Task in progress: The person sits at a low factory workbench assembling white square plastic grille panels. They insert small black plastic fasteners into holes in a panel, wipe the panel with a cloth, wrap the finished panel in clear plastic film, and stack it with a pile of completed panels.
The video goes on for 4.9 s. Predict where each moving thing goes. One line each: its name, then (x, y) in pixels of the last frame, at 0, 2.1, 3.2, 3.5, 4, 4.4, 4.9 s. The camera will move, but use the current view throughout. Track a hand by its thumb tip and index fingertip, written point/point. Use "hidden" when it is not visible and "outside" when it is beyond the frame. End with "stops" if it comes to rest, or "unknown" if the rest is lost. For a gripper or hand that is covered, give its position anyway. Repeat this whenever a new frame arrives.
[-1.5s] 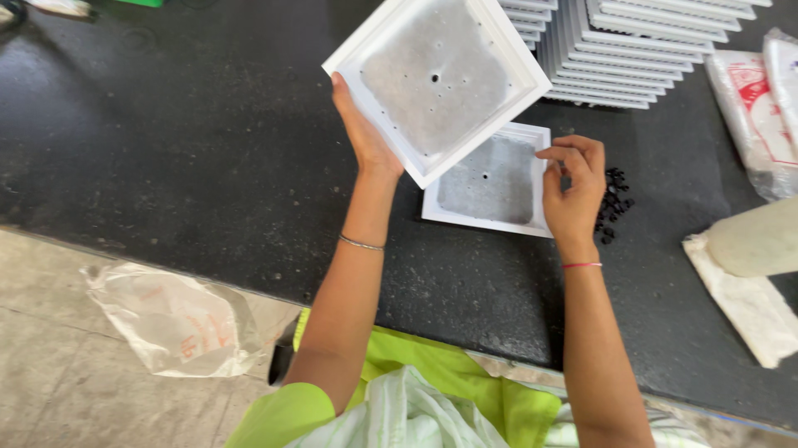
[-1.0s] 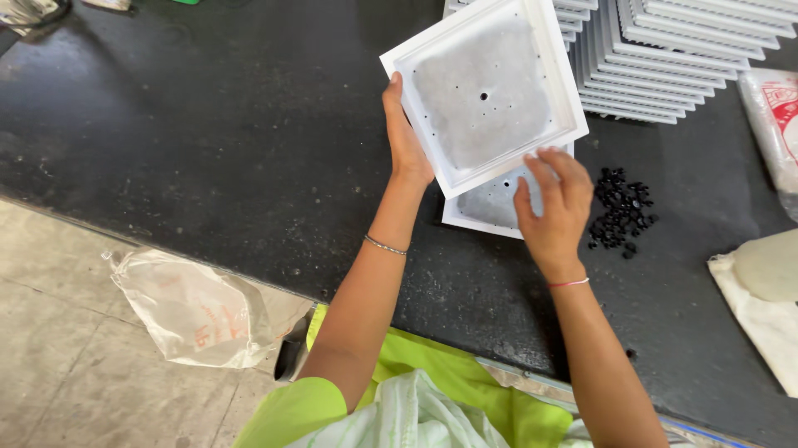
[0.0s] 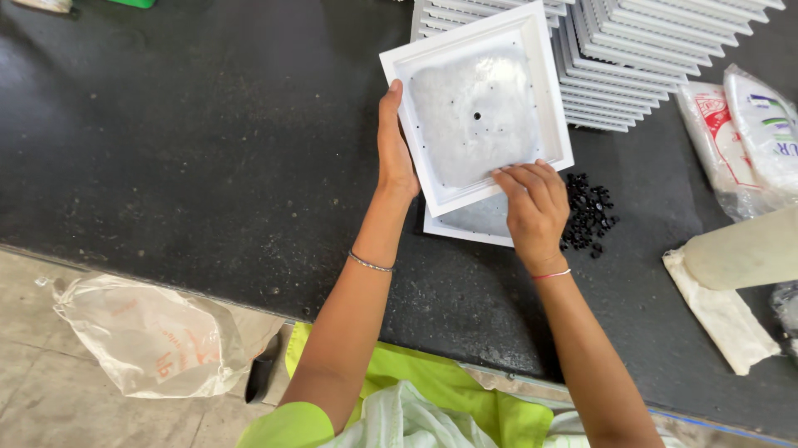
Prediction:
white wiping cloth: (726, 317) (726, 317) (702, 304) (701, 296) (678, 270) (585, 242) (538, 232)
left hand: (393, 87)/(425, 77) (330, 77)/(381, 50) (311, 76)/(336, 73) (322, 71)/(347, 76) (494, 158)/(501, 133) (542, 187)/(525, 207) (525, 186)/(521, 180)
right hand: (508, 181)/(498, 169) (559, 19)/(561, 5) (707, 309)/(735, 312) (673, 308)/(684, 306) (691, 225)/(678, 231) (574, 204)/(564, 198) (543, 209)/(536, 198)

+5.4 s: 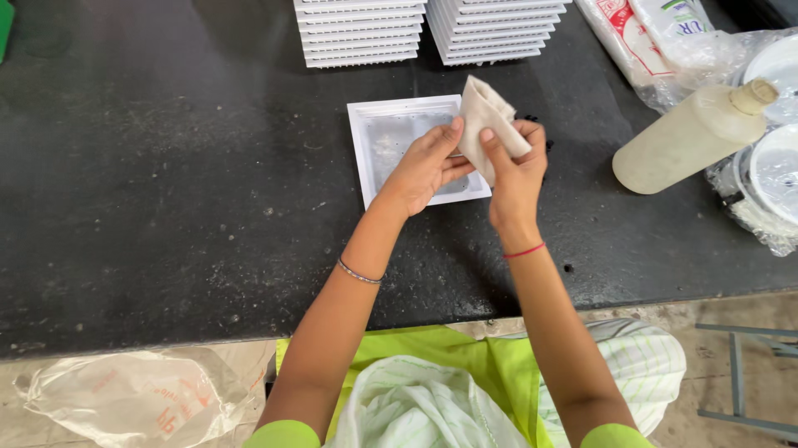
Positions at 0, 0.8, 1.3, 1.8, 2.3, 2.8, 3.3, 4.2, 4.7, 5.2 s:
white wiping cloth: (487, 127) (473, 165) (785, 79) (772, 70) (760, 79) (758, 89) (708, 182) (694, 156) (709, 105) (726, 45)
translucent plastic bottle: (688, 139) (688, 139) (688, 139) (685, 143) (679, 143) (677, 143) (749, 127) (789, 119) (730, 85) (661, 106)
left hand: (455, 120)/(474, 134) (464, 149)/(457, 134) (433, 131)/(425, 122) (444, 133)/(439, 126) (445, 126)/(440, 121) (430, 120)/(428, 116) (388, 105)/(385, 105) (383, 108)/(377, 106) (376, 112)/(371, 109) (397, 107)/(392, 105)
right hand: (490, 134)/(508, 132) (478, 152)/(477, 127) outside (762, 98)/(763, 95) (743, 99)/(746, 97) (733, 102)/(753, 93) (762, 154)/(753, 132) (750, 143)/(745, 124) outside (699, 72)/(709, 66)

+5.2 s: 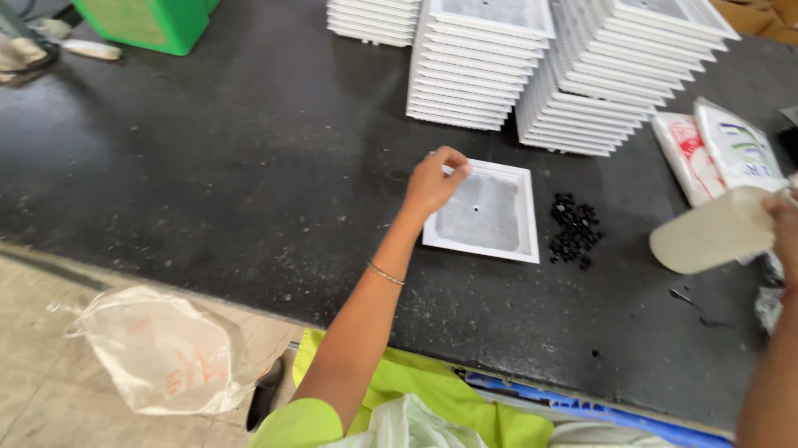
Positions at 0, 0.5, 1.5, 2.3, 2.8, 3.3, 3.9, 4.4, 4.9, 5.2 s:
white square plastic grille panel: (490, 11) (490, 11) (490, 11) (490, 11) (484, 3) (484, 5) outside (489, 93) (407, 217) (365, 223)
white wiping cloth: (790, 193) outside (676, 285) (568, 191) (573, 192) (564, 193) (570, 198) (565, 194) (499, 198) (349, 249)
translucent plastic bottle: (717, 230) (691, 239) stops
left hand: (468, 166)/(463, 163) (455, 166)/(451, 161) (429, 161)/(424, 157) (408, 52)/(390, 32) (406, 1)/outside outside (408, 1)/outside (370, 101)/(363, 59) (367, 281)/(359, 264) (357, 292)/(354, 277)
right hand: (760, 212)/(772, 209) outside (676, 302)/(678, 294) (577, 192)/(577, 186) (574, 198)/(578, 194) (564, 199)/(568, 195) (577, 198)/(574, 196) (573, 193)/(573, 192) (511, 219)/(512, 203) (386, 295)/(356, 270)

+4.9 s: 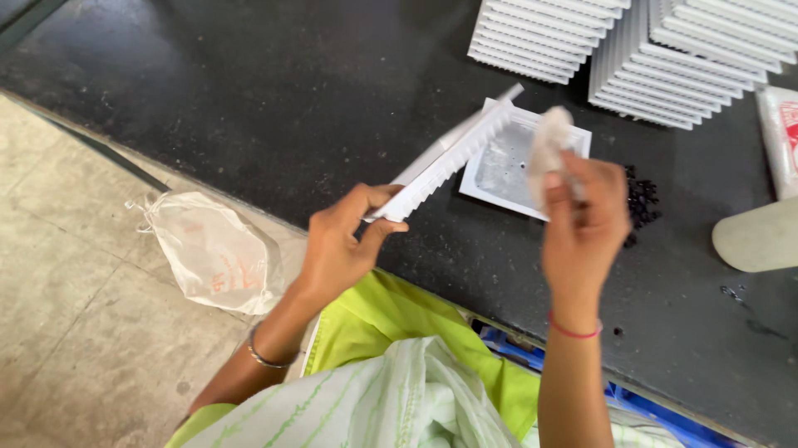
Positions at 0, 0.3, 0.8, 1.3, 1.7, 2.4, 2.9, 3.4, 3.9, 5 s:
white square plastic grille panel: (446, 156) (405, 161) (399, 171) (392, 182) (388, 188) (378, 180) (376, 179) (372, 181) (366, 172) (364, 176)
white wiping cloth: (549, 156) (384, 183) (397, 175) (404, 175) (406, 187) (426, 106) (439, 94) (435, 97) (448, 154) (426, 98)
left hand: (397, 218)/(392, 200) (387, 230)/(386, 214) (382, 238)/(387, 230) (373, 243)/(381, 235) (369, 251)/(385, 242) (358, 237)/(359, 229) (361, 237)/(362, 229) (354, 240)/(361, 231) (358, 231)/(354, 219) (355, 233)/(354, 224)
right hand: (558, 180)/(562, 162) (413, 234)/(387, 203) (433, 215)/(407, 190) (437, 212)/(413, 187) (438, 226)/(418, 204) (446, 152)/(433, 132) (448, 134)/(439, 118) (444, 134)/(435, 117) (457, 172)/(453, 151) (437, 137)/(424, 116)

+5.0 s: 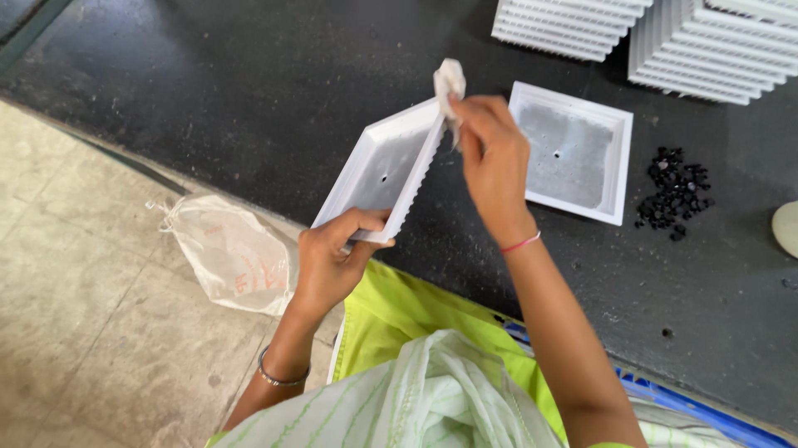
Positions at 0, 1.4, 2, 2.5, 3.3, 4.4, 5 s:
white wiping cloth: (449, 87) (453, 90) (470, 107) (446, 162) (442, 252) (459, 131) (475, 274)
left hand: (378, 234)/(377, 225) (382, 241)/(377, 231) (393, 248)/(397, 240) (390, 247)/(396, 239) (395, 245)/(421, 189) (449, 277)/(439, 252) (433, 264)/(431, 227)
right hand: (462, 129)/(448, 107) (459, 120)/(457, 105) (484, 127)/(474, 108) (462, 193)/(452, 172) (453, 271)/(447, 256) (469, 145)/(458, 144) (492, 282)/(480, 269)

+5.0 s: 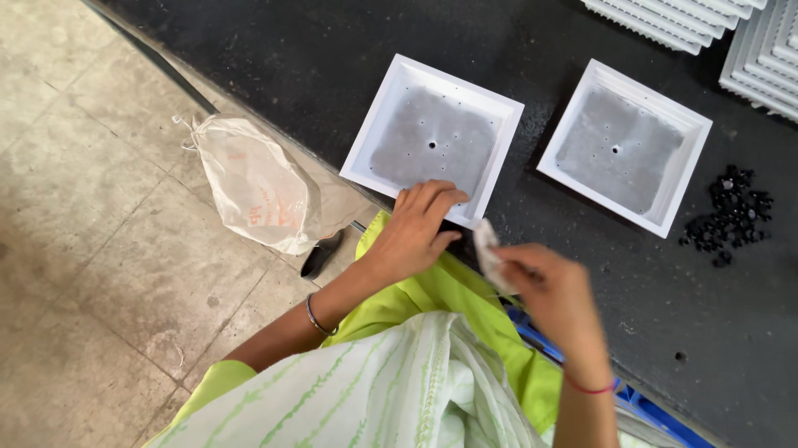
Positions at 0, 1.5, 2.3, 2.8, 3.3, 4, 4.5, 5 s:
white square plastic grille panel: (433, 141) outside outside outside outside outside hidden hidden
white wiping cloth: (493, 255) (766, 181) (724, 176) (729, 174) (731, 173) (731, 172) (736, 182) (745, 181)
left hand: (452, 236)/(460, 198) (453, 12)/outside outside outside outside (625, 86)/(635, 70) (535, 86)/(537, 76) (547, 190)/(576, 175)
right hand: (508, 267)/(499, 252) (765, 191)/(781, 181) (727, 183)/(740, 174) (730, 183)/(740, 175) (733, 180)/(744, 173) (734, 179)/(745, 171) (737, 189)/(749, 179) (745, 190)/(754, 182)

